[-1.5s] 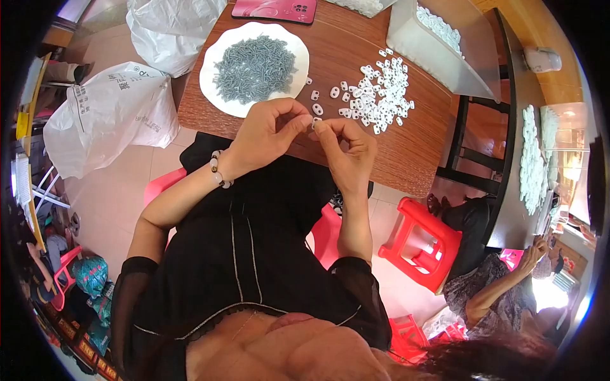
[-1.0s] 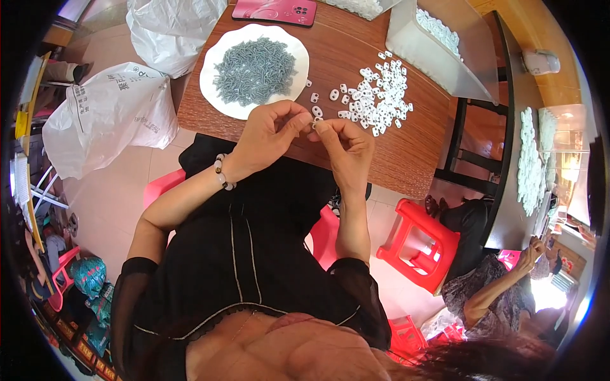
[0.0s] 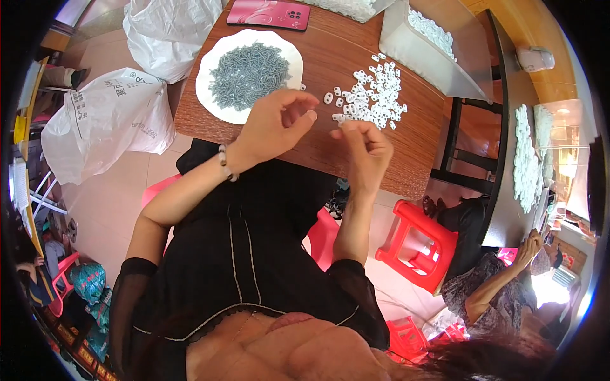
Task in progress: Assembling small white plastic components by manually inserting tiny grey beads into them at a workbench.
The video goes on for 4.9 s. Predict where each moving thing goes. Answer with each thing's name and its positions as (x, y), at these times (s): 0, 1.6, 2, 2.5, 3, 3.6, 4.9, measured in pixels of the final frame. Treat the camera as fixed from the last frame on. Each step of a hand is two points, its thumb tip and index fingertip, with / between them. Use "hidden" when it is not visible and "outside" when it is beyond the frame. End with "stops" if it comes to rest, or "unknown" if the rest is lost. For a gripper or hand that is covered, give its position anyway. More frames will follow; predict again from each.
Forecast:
small white plastic insert: (341, 123) (333, 128) (330, 127) (322, 129) (318, 146) (316, 152) (375, 109)
white oval plastic shell: (328, 97) (319, 118) (319, 119) (317, 124) (318, 140) (316, 145) (373, 103)
left hand: (314, 113)/(313, 107) (311, 113)/(321, 115) (313, 115)/(321, 116) (312, 121)/(317, 117) (311, 136)/(315, 140) (308, 145)/(312, 148) (311, 135)/(319, 146)
right hand: (348, 125)/(344, 126) (337, 130)/(335, 134) (335, 130)/(333, 135) (326, 135)/(328, 135) (310, 154)/(316, 120) (305, 163)/(307, 133) (373, 103)/(372, 90)

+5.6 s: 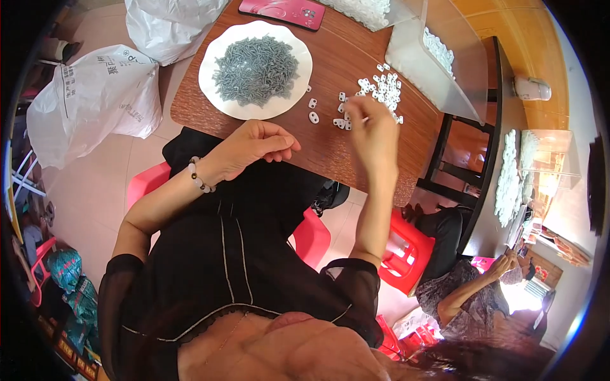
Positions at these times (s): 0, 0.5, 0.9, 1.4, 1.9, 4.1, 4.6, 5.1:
small white plastic insert: (313, 103) (313, 103) (315, 120) (319, 145) (326, 137) (317, 141) stops
left hand: (291, 141)/(295, 150) (294, 142)/(300, 144) (298, 144)/(303, 145) (285, 115)/(288, 106) (269, 70)/(268, 66) (311, 138)/(304, 139) stops
right hand: (351, 107)/(353, 104) (318, 116)/(325, 108) (320, 103)/(325, 99) (317, 149)/(319, 141) (325, 138)/(326, 135) (321, 143)/(319, 144) stops

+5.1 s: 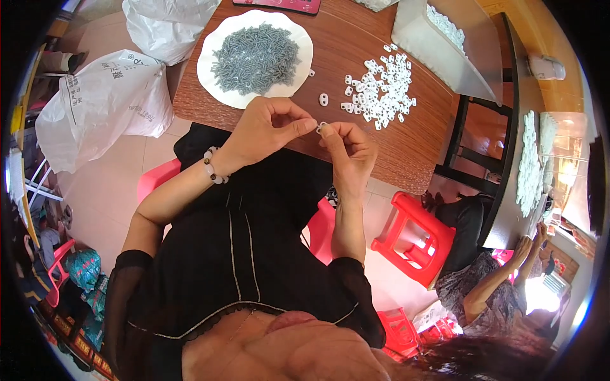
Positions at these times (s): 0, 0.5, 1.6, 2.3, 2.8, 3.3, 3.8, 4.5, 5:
small white plastic insert: (322, 128) (345, 128) (341, 135) (337, 133) (335, 133) (335, 132) (340, 131) (331, 130) (329, 130)
white oval plastic shell: (323, 99) (323, 99) (328, 123) hidden hidden (324, 121) (316, 130) hidden hidden
tiny grey spring: (318, 125) (339, 122) (335, 129) (332, 128) (329, 128) (330, 128) (333, 126) (328, 126) (327, 128)
left hand: (312, 122)/(309, 125) (323, 122)/(320, 114) (326, 118)/(335, 121) unknown
right hand: (326, 128)/(325, 132) (350, 129)/(348, 132) (347, 135)/(345, 140) (341, 133)/(341, 138) (338, 132)/(339, 139) (338, 132)/(338, 138) (345, 131)/(342, 136) (337, 131)/(336, 135) unknown

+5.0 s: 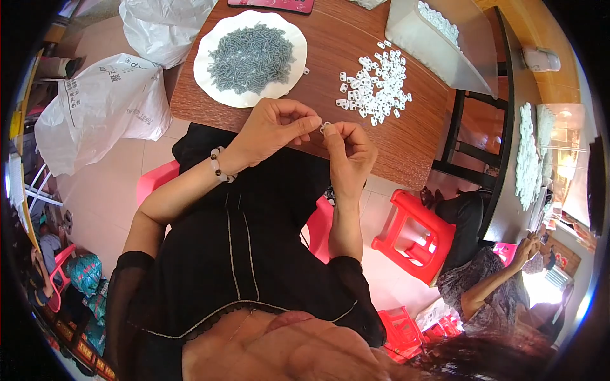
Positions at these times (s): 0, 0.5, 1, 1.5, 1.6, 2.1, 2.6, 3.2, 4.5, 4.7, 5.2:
small white plastic insert: (325, 126) (323, 126) (332, 126) (324, 129) (323, 130) (322, 130) (320, 130) (313, 127) (321, 147) (323, 144) (323, 121)
white oval plastic shell: hidden hidden (306, 111) (309, 119) (309, 119) (309, 121) (309, 122) (309, 121) (321, 140) (321, 137) (318, 114)
left hand: (317, 121)/(319, 123) (317, 124)/(318, 125) (306, 113)/(311, 110) (304, 116)/(313, 113) (306, 117)/(314, 114) (307, 119)/(314, 115) (306, 119)/(313, 116) (306, 119)/(313, 117) (314, 134)/(312, 147) (315, 129)/(315, 146) (314, 113)/(318, 119)

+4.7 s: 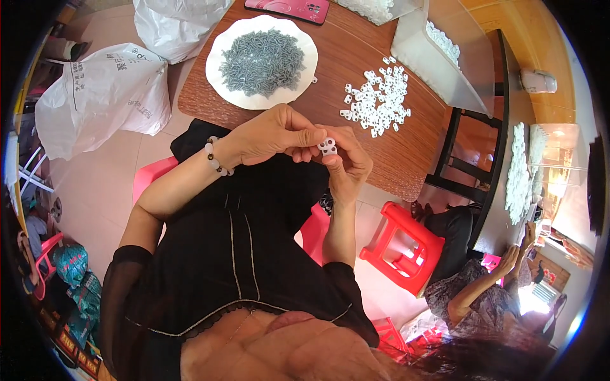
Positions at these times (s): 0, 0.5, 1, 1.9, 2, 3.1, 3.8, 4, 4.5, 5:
small white plastic insert: (329, 150) (329, 129) (333, 128) (321, 123) stops
white oval plastic shell: (327, 144) (324, 122) (319, 125) (309, 130) (310, 130) (296, 139) (312, 132) (305, 130) (305, 131) (305, 136)
wooden toothpick: hidden hidden hidden hidden hidden hidden hidden (329, 141) (322, 131) (317, 134)
left hand: (323, 136)/(320, 152) (321, 120)/(323, 126) (322, 122)/(320, 124) (308, 124)/(312, 128) (307, 125)/(311, 129) (295, 133)/(297, 136) (306, 125)/(318, 125) (298, 124)/(310, 125) (297, 123)/(310, 126) (298, 127)/(310, 131)
right hand: (321, 159)/(324, 132) (330, 135)/(334, 129) (334, 130)/(335, 121) (325, 127)/(328, 121) (323, 127)/(327, 122) (506, 223)/(507, 223) (493, 206)/(490, 194) (356, 149)/(349, 139) (346, 144)/(331, 122) (331, 143)/(325, 127)

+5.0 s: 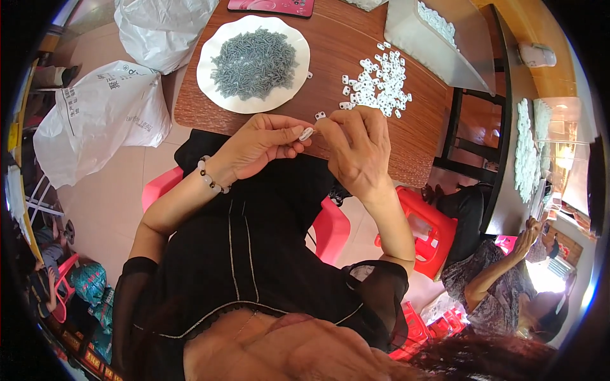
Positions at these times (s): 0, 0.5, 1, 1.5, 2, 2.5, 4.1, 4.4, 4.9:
white oval plastic shell: (306, 134) (307, 137) (311, 139) (313, 132) (312, 133) (312, 130) (306, 127) (304, 127) (317, 127)
wooden toothpick: (317, 132) (319, 135) (322, 138) (324, 136) (324, 135) (325, 138) (511, 187) (510, 184) hidden
left hand: (297, 126)/(310, 128) (303, 131)/(312, 133) (308, 134)/(316, 134) (310, 130)/(318, 127) (309, 131)/(317, 128) (307, 129)/(315, 126) (301, 124)/(310, 121) (297, 126)/(306, 120) (308, 125)/(317, 121)
right hand: (333, 139)/(324, 124) (339, 144)/(327, 125) (342, 146)/(333, 129) (344, 148)/(334, 133) (342, 148)/(332, 132) (346, 152)/(336, 138) (515, 195)/(515, 196) (512, 191)/(513, 189) (359, 161)/(373, 149)

